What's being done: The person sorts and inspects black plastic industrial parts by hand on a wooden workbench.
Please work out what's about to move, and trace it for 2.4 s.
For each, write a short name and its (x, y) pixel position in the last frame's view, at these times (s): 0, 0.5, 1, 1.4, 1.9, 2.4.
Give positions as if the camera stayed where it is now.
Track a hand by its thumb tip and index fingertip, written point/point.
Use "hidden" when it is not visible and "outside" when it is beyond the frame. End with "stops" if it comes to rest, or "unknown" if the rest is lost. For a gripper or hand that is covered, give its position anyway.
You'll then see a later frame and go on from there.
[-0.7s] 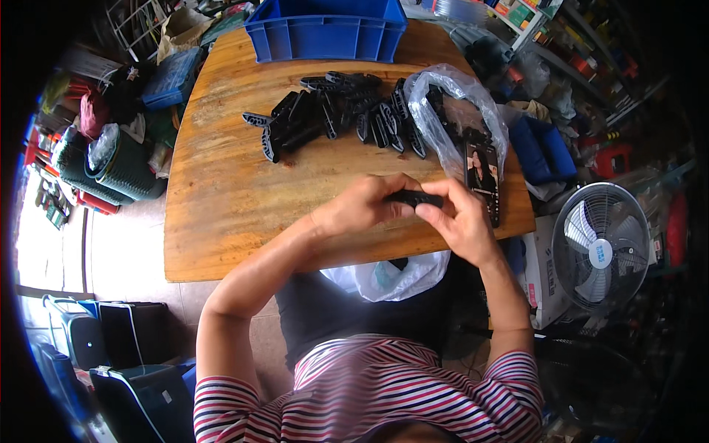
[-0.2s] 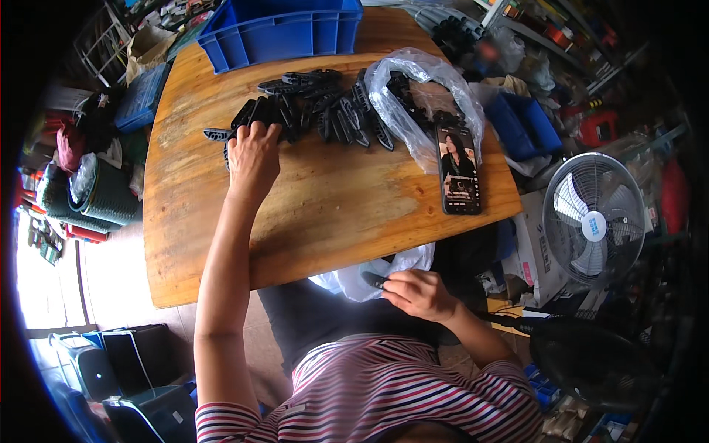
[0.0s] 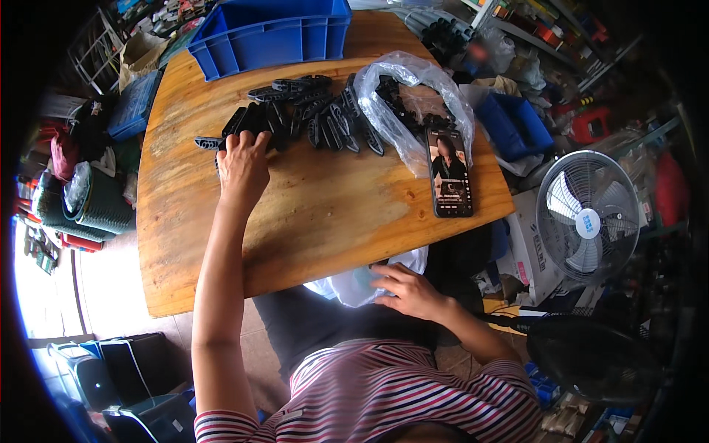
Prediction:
long black plastic part: hidden (266, 152) (295, 156) (334, 168) (328, 176) (336, 178)
small black plastic insert: hidden (423, 117) (416, 114) (360, 167) (345, 180) hidden
left hand: (255, 156)/(265, 135) (261, 163)/(266, 138) (289, 142)/(307, 137) (320, 157)/(342, 157) (340, 191)/(344, 164) (342, 188)/(340, 169)
right hand: (384, 290)/(381, 279) (430, 116)/(427, 112) (420, 113)/(421, 114) (374, 166)/(367, 160) (352, 185)/(352, 177) (352, 186)/(355, 181)

